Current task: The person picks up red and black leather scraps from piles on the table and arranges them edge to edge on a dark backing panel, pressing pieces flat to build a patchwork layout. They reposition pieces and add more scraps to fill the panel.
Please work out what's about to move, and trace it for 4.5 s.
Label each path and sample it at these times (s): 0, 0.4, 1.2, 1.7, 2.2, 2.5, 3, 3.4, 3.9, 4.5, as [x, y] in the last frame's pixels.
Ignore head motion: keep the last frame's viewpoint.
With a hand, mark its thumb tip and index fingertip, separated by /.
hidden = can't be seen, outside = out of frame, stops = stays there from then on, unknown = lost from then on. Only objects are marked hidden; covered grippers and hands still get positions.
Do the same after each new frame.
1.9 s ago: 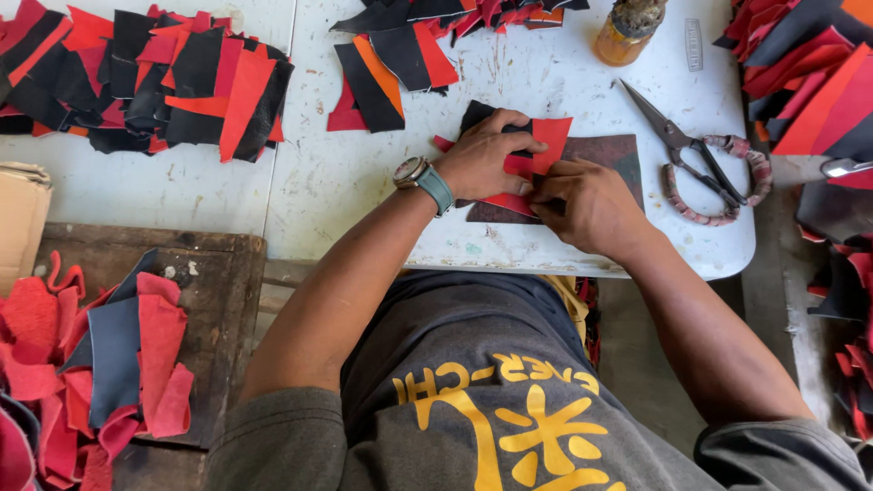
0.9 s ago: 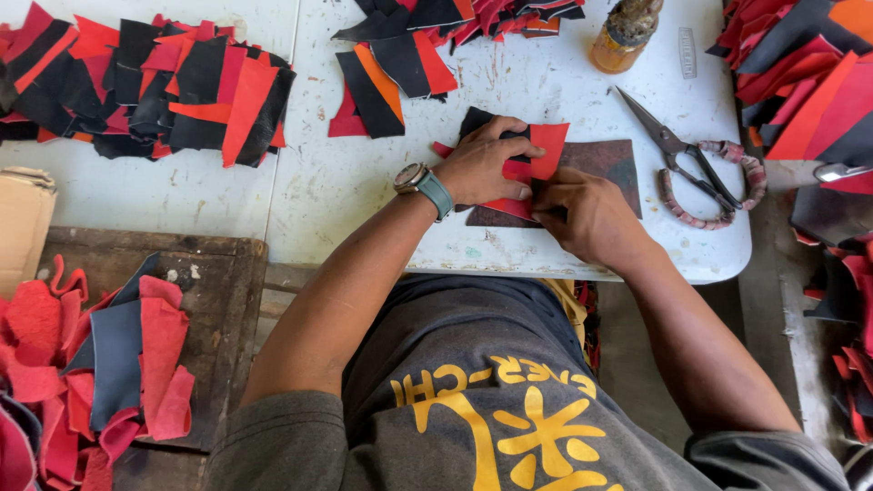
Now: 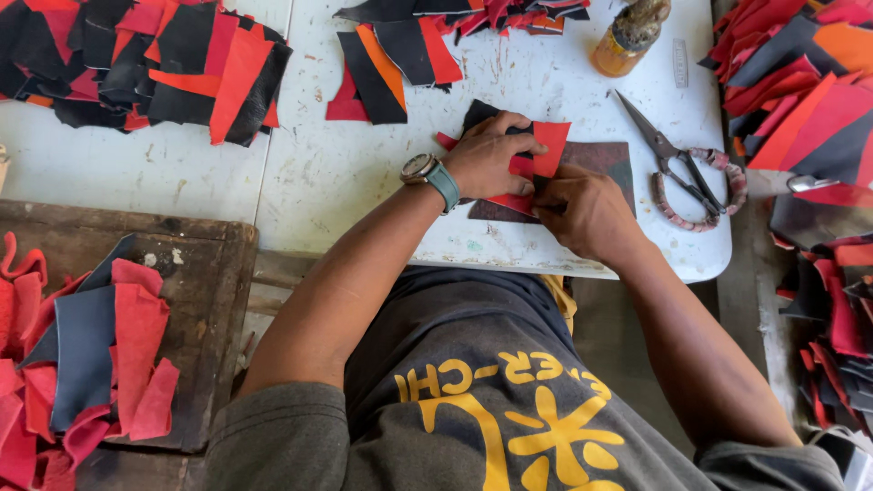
red and black leather patchwork piece: [516, 160] [513, 157] [511, 155] [510, 156] [492, 157] [492, 157] [471, 164] [512, 100] [522, 117] [528, 143]
left hand: [527, 194]/[541, 149] [524, 192]/[538, 148] [524, 189]/[537, 146] [514, 190]/[533, 149] [469, 123]/[468, 93] [428, 71]/[426, 71] [502, 149]/[506, 154] [449, 83]/[437, 58] [460, 106]/[448, 91] [459, 114]/[454, 120]
right hand: [539, 210]/[541, 203] [564, 183]/[564, 178] [533, 204]/[540, 198] [560, 180]/[558, 177] [550, 228]/[540, 214] [588, 193]/[568, 206] [572, 186]/[585, 177] [595, 173]/[580, 199] [576, 163]/[570, 135] [552, 170]/[562, 135]

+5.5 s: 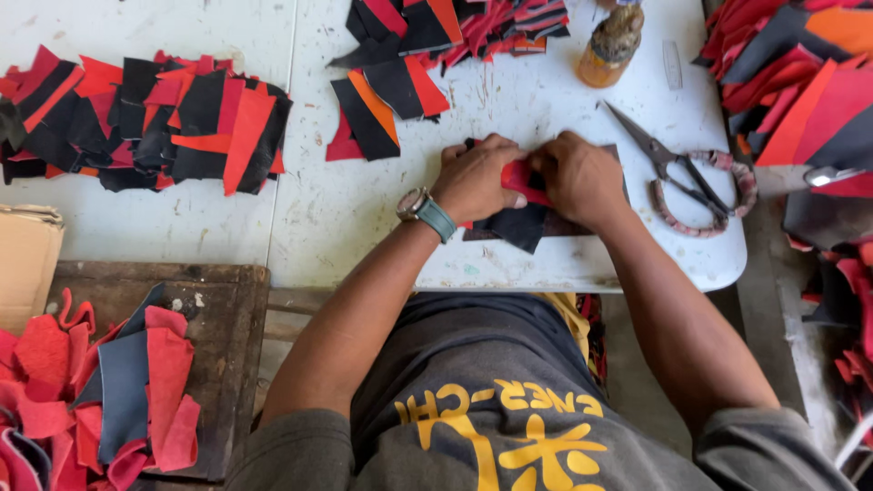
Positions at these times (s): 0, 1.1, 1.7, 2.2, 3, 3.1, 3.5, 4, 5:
red and black leather patchwork piece: [525, 188] [524, 184] [524, 184] [524, 183] [523, 178] [523, 176] [522, 178] [523, 173] [518, 170]
dark brown backing panel: [562, 225] [562, 225] [562, 225] [562, 225] [562, 225] [562, 225] [562, 225] [562, 225] [581, 155]
left hand: [521, 205]/[529, 155] [531, 202]/[530, 151] [532, 198]/[530, 149] [532, 199]/[529, 150] [531, 192]/[524, 144] [531, 192]/[524, 145] [531, 192]/[525, 144] [530, 187]/[521, 139] [522, 178]/[517, 141]
right hand: [540, 166]/[541, 169] [539, 172]/[544, 146] [540, 170]/[550, 149] [540, 176]/[549, 153] [542, 172]/[553, 152] [540, 171]/[552, 151] [539, 162]/[548, 147] [547, 131]/[558, 118] [528, 173]/[536, 129]

